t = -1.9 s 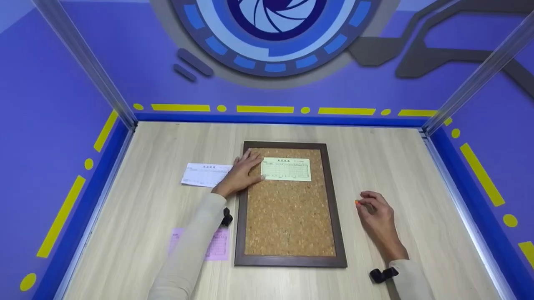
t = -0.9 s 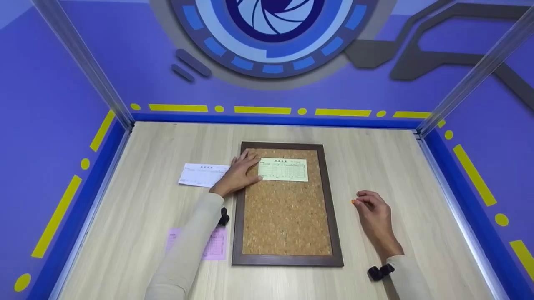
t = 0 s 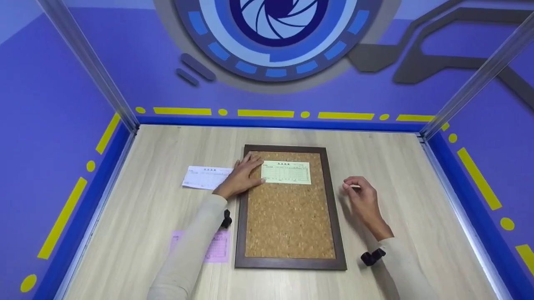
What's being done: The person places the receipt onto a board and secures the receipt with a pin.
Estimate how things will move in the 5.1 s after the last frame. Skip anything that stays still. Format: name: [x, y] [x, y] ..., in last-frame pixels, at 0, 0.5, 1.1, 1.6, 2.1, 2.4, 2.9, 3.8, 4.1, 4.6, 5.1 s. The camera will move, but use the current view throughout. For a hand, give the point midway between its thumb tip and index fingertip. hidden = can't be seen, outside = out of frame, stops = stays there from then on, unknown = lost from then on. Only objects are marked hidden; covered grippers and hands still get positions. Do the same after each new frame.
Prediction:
red push pin: [345, 184] [339, 178] [329, 170] [321, 166] [316, 162] [313, 163] [310, 164] [303, 163] [301, 162] [294, 161] [285, 161]
right hand: [347, 188] [340, 181] [332, 172] [323, 169] [318, 166] [316, 167] [313, 167] [305, 166] [303, 166] [296, 165] [288, 165]

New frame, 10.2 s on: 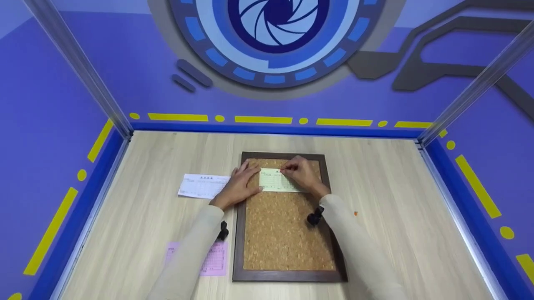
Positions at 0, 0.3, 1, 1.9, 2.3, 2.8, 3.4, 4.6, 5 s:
right hand: [285, 174] [285, 174] [285, 174] [286, 175] [295, 173] [311, 171] [319, 178] [328, 196] [330, 196]

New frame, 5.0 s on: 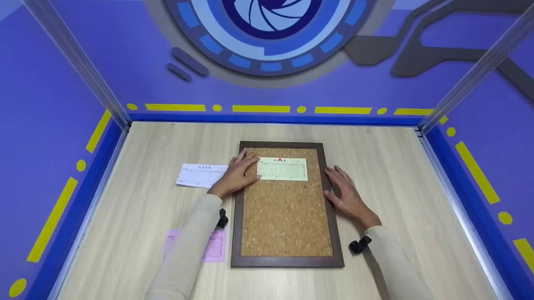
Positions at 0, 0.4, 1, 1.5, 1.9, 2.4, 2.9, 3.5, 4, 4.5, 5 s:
left hand: [263, 170] [262, 170] [263, 170] [264, 170] [263, 169] [252, 170] [235, 173] [225, 193] [219, 207] [209, 219] [196, 229]

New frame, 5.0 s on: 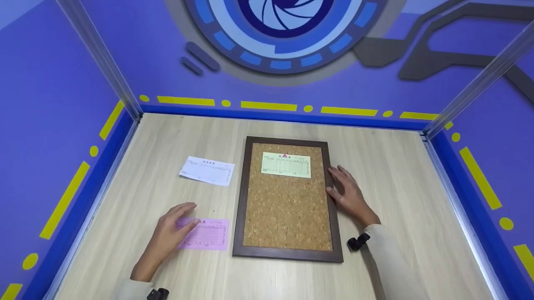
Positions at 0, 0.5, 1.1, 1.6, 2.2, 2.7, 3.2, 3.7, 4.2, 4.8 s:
left hand: [200, 217] [191, 222] [184, 224] stops

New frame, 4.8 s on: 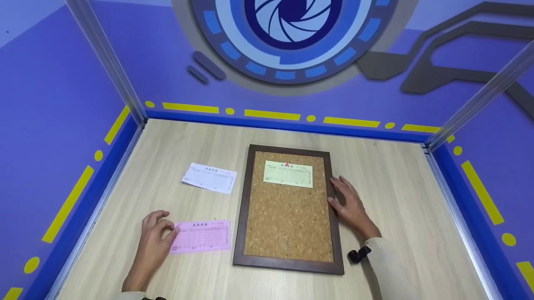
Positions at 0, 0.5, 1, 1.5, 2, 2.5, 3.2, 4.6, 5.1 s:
pink receipt: [199, 237] [195, 229] [196, 229] [194, 230] [195, 222] [197, 212] [201, 207] [214, 195] [221, 191]
left hand: [181, 232] [175, 225] [177, 223] [175, 224] [175, 216] [178, 207] [182, 201] [194, 188] [201, 185]

